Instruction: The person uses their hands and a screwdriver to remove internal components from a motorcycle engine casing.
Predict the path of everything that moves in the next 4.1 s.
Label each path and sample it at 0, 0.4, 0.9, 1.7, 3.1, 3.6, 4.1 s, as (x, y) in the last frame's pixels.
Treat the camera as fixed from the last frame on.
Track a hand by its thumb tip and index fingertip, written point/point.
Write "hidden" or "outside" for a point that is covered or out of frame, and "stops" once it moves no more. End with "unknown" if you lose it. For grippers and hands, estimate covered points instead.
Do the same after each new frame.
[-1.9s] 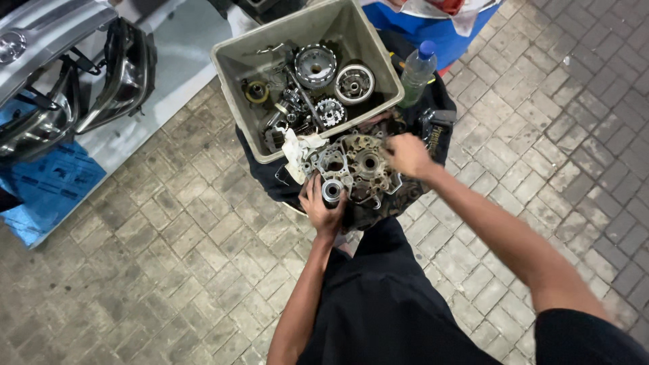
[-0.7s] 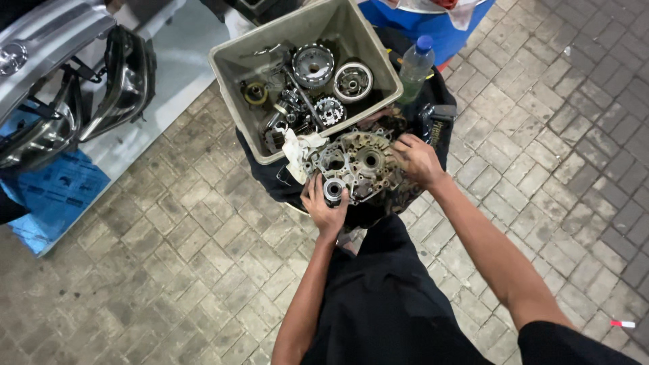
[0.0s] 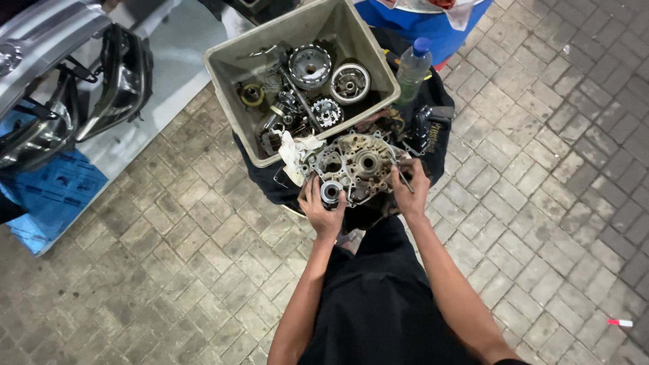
thin metal screwdriver: (404, 179) (396, 181) (410, 166) (403, 175) (399, 179) (396, 180) (404, 170)
right hand: (395, 165)/(401, 162) (387, 167)/(394, 178) (405, 149)/(406, 156) (395, 161)/(400, 167) (390, 164)/(394, 171) (394, 164)/(394, 169) (393, 161)/(395, 163)

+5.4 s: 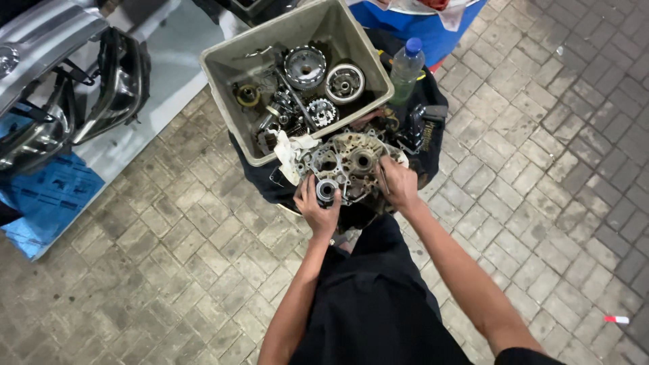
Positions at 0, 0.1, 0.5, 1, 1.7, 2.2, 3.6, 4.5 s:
thin metal screwdriver: (383, 176) (390, 166) (390, 171) (386, 170) (385, 167) (383, 145) (377, 149) (427, 143)
right hand: (376, 167)/(382, 169) (380, 168)/(387, 163) (377, 164)/(385, 167) (376, 163)/(385, 167) (376, 162)/(383, 163) (373, 151)/(386, 148) (373, 154)/(385, 150) (402, 142)/(406, 136)

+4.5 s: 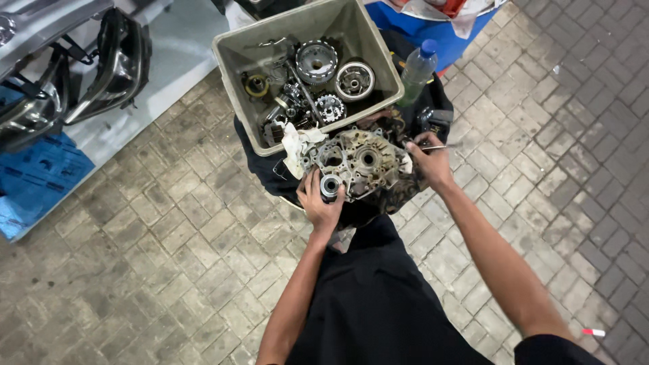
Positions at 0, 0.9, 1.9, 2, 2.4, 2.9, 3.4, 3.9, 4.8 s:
thin metal screwdriver: (434, 148) (396, 178) (397, 176) (398, 182) (396, 177) stops
right hand: (409, 144)/(414, 139) (394, 167)/(394, 165) (394, 164)/(384, 169) (397, 168)/(388, 171) (393, 165)/(387, 173) (388, 163)/(384, 168) (390, 163)/(385, 168) (395, 163)/(388, 166) (387, 162)/(382, 169)

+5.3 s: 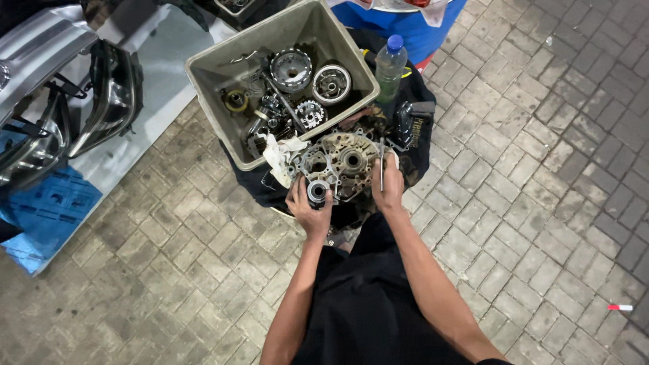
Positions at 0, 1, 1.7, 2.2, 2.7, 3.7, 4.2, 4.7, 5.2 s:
thin metal screwdriver: (382, 168) (389, 170) (384, 177) (383, 182) (381, 170) (384, 134) (384, 130) (382, 145) (396, 158)
right hand: (379, 161)/(379, 163) (382, 161)/(373, 169) (376, 168)/(367, 164) (378, 171)/(375, 169) (383, 172)/(375, 173) (367, 132)/(384, 140) (374, 135)/(377, 145) (372, 144)/(380, 154) (387, 149)/(379, 158)

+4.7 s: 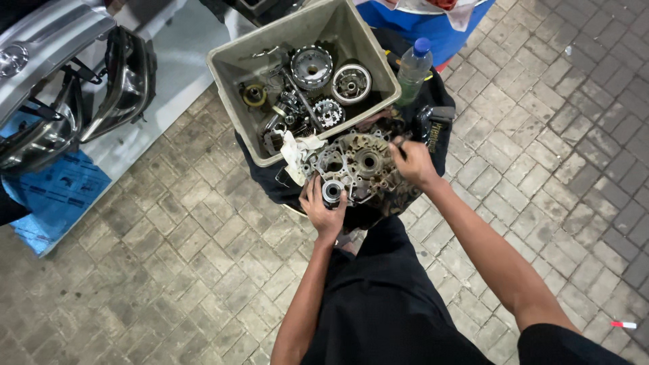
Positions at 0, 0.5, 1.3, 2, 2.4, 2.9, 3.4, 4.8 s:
thin metal screwdriver: (400, 149) (413, 162) (413, 168) (411, 165) (413, 168) (414, 165) (414, 166) (409, 158)
right hand: (390, 147)/(396, 158) (404, 153)/(396, 162) (405, 155)/(396, 159) (400, 159)/(397, 166) (402, 157)/(394, 162) (399, 156)/(394, 160) (403, 157)/(396, 161) (387, 160)/(387, 158)

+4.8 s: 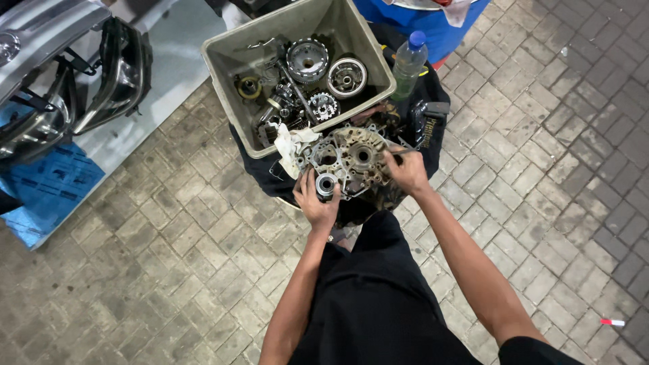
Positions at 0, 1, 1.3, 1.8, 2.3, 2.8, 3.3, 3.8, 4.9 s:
thin metal screwdriver: (403, 152) (410, 158) (400, 162) (397, 160) (397, 159) (401, 162) (398, 167) (388, 163) (400, 162)
right hand: (381, 154)/(381, 152) (394, 153)/(393, 157) (382, 159)/(382, 160) (376, 164)/(378, 164) (382, 154)/(382, 152) (379, 159)/(379, 156) (379, 159)/(379, 158) (372, 154)/(372, 157) (377, 159)/(377, 162)

